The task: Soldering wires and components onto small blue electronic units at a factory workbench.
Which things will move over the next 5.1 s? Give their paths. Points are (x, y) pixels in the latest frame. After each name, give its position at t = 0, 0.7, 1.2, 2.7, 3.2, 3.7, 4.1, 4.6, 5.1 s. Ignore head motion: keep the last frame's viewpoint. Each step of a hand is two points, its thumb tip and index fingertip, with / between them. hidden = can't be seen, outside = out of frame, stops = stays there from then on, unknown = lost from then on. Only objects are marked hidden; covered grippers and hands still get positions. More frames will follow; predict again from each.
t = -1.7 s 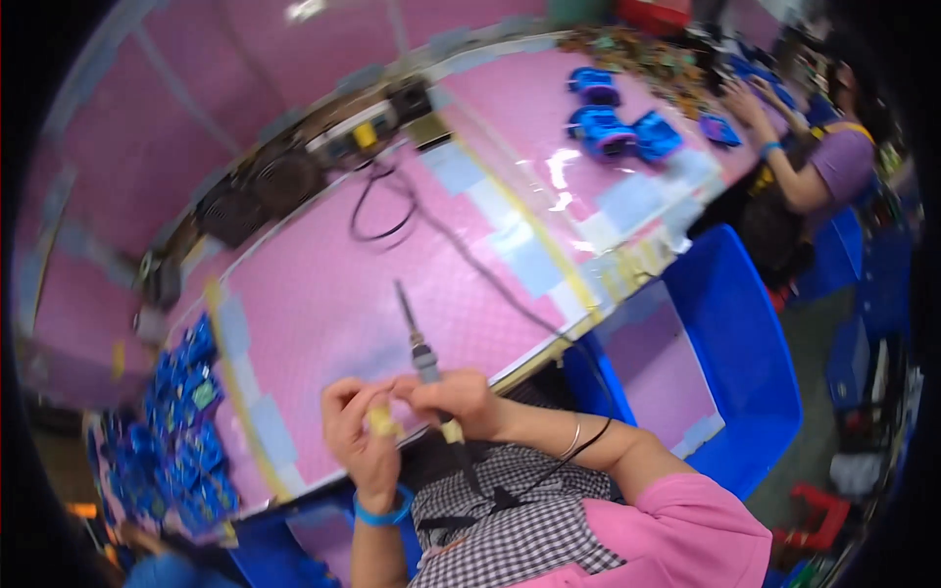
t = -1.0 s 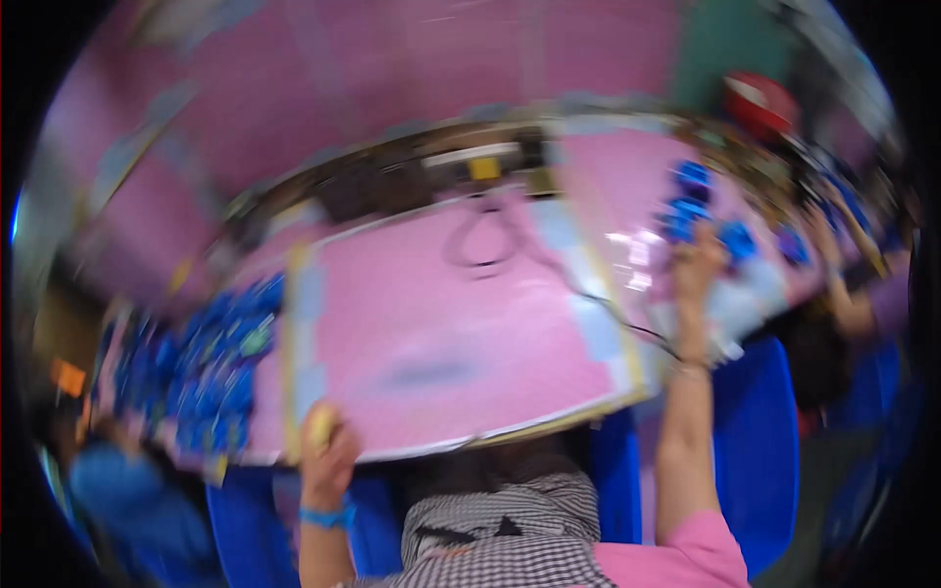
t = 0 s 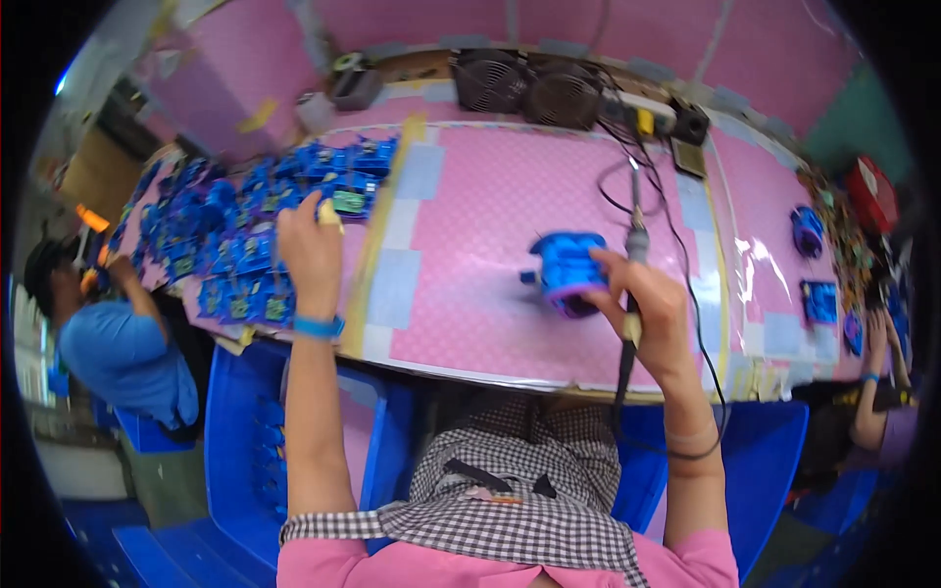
soldering iron: (637, 250) (634, 199) (633, 271) (604, 303) (607, 342) (600, 337) (594, 341) (624, 329) (620, 328)
blue shell half with speaker: (575, 282) (588, 262) (590, 246) (535, 280) stops
blue shell half with circuit board: (563, 256) (551, 340) (552, 348) (531, 354) stops
left hand: (331, 216)/(325, 202) (504, 359)/(486, 361) (520, 350)/(499, 346) (505, 346)/(508, 329) (495, 304)/(503, 287) (498, 300)/(505, 281) (502, 299)/(510, 279) (531, 301)/(539, 285) (533, 301)/(543, 287)
right hand: (592, 293)/(619, 292) (595, 232)/(622, 229) (607, 290)/(615, 294) (568, 327)/(593, 302) (599, 342)/(595, 326) (593, 339)/(591, 322) (590, 347)/(591, 330) (610, 326)/(611, 316) (607, 326)/(609, 316)

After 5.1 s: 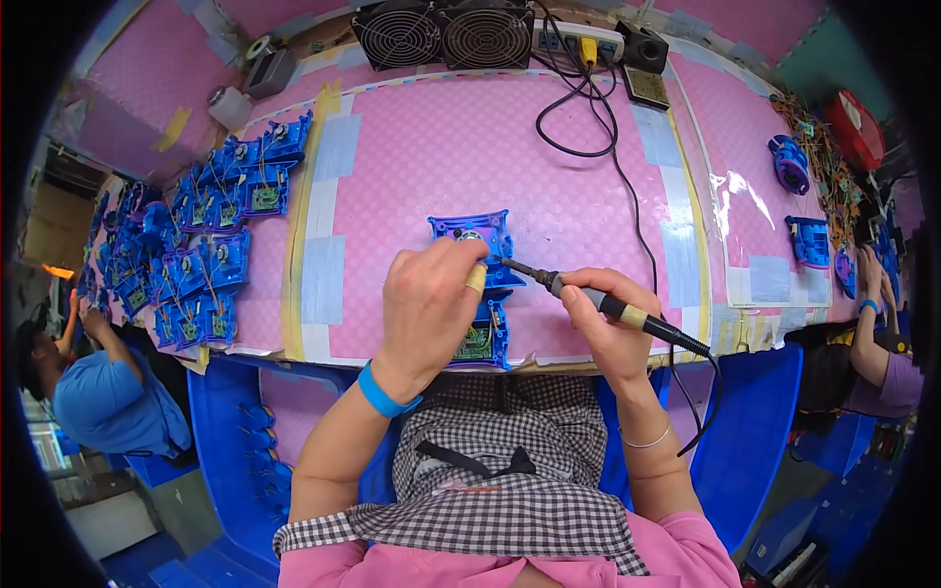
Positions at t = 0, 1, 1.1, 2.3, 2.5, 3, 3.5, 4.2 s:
soldering iron: (582, 293) (587, 297) (587, 296) (598, 301) (600, 301) (604, 301) (602, 298) (600, 294)
left hand: (475, 271)/(483, 254) (469, 279)/(476, 265) (469, 280)/(477, 265) (470, 279)/(477, 262) (468, 280)/(477, 262) (453, 274)/(460, 253) stops
right hand: (565, 292)/(567, 279) (572, 295)/(573, 283) (571, 296)/(573, 284) (584, 301)/(586, 288) (591, 299)/(591, 285) (594, 299)/(594, 281) unknown

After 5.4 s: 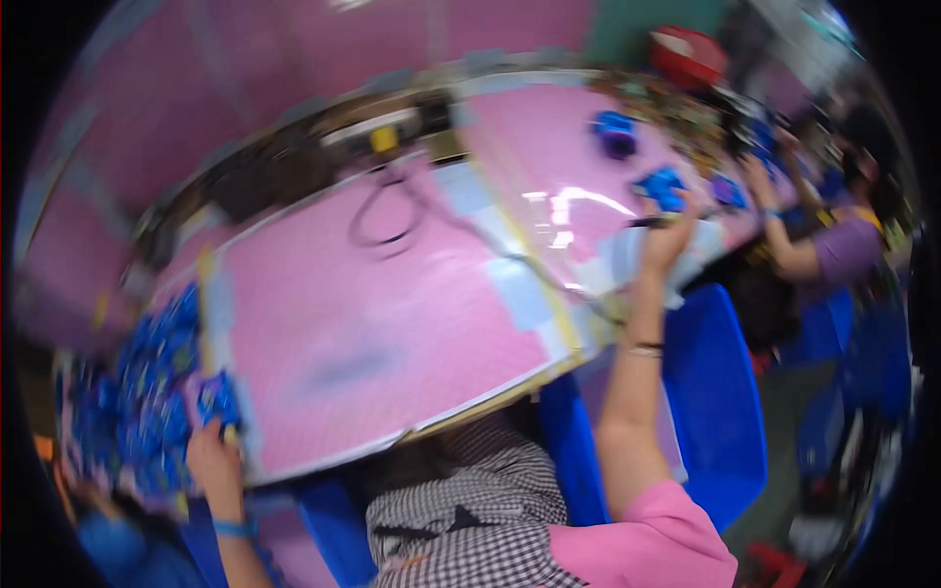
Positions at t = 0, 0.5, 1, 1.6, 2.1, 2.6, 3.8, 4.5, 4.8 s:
soldering iron: (657, 222) (674, 210) (423, 281) (419, 235) (401, 304) (454, 322) (421, 360) (435, 341) (433, 343)
blue shell half with speaker: (218, 394) (198, 383) stops
blue shell half with circuit board: (225, 431) (207, 439) stops
blue shell half with speaker: (662, 190) (670, 178) (362, 323) (341, 294) (345, 315) (339, 338) stops
blue shell half with circuit board: hidden hidden (363, 316) (396, 376) (363, 400) (357, 407) stops
left hand: (232, 431)/(222, 417) (214, 461)/(207, 465) (326, 407)/(335, 420) (378, 381)/(353, 399) (351, 421)/(335, 433) (303, 382)/(310, 364) (325, 370)/(325, 359) (344, 361)/(342, 342) (346, 359)/(346, 339)
right hand: (661, 198)/(675, 191) (666, 192)/(678, 194) (388, 343)/(398, 306) (377, 277)/(405, 267) (395, 333)/(391, 333) (460, 325)/(450, 321) (408, 365)/(404, 349) (422, 345)/(418, 335) (419, 346)/(416, 335)

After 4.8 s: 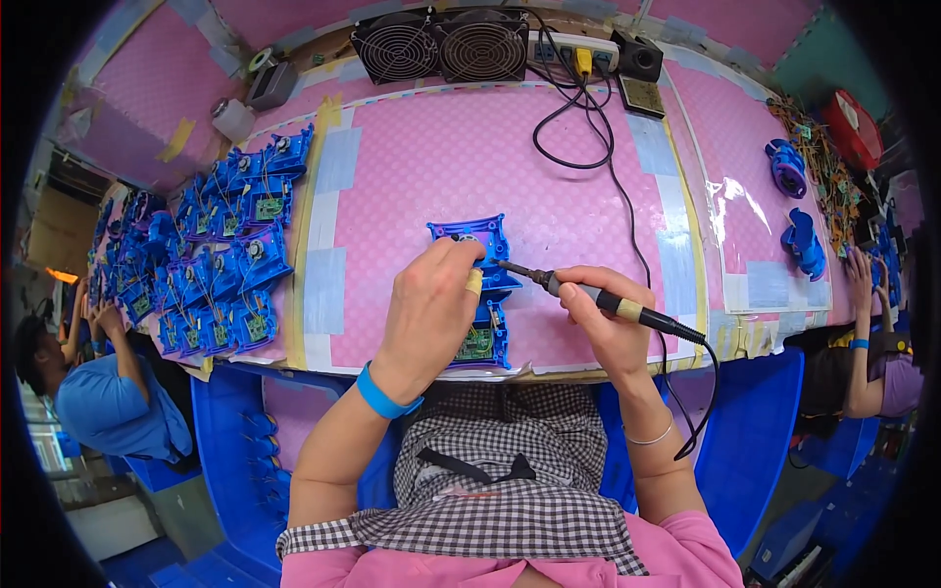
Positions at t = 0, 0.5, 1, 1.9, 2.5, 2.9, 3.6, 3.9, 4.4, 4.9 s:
left hand: (468, 276)/(478, 253) (416, 272)/(411, 262) (462, 279)/(458, 266) (474, 283)/(476, 267) (474, 281)/(476, 268) unknown
right hand: (564, 289)/(561, 275) (580, 290)/(578, 271) (567, 294)/(565, 278) (563, 297)/(563, 281) (576, 298)/(575, 282) (568, 297)/(567, 283) (570, 297)/(569, 280) (578, 292)/(578, 275) (583, 294)/(583, 277) (573, 300)/(574, 284)

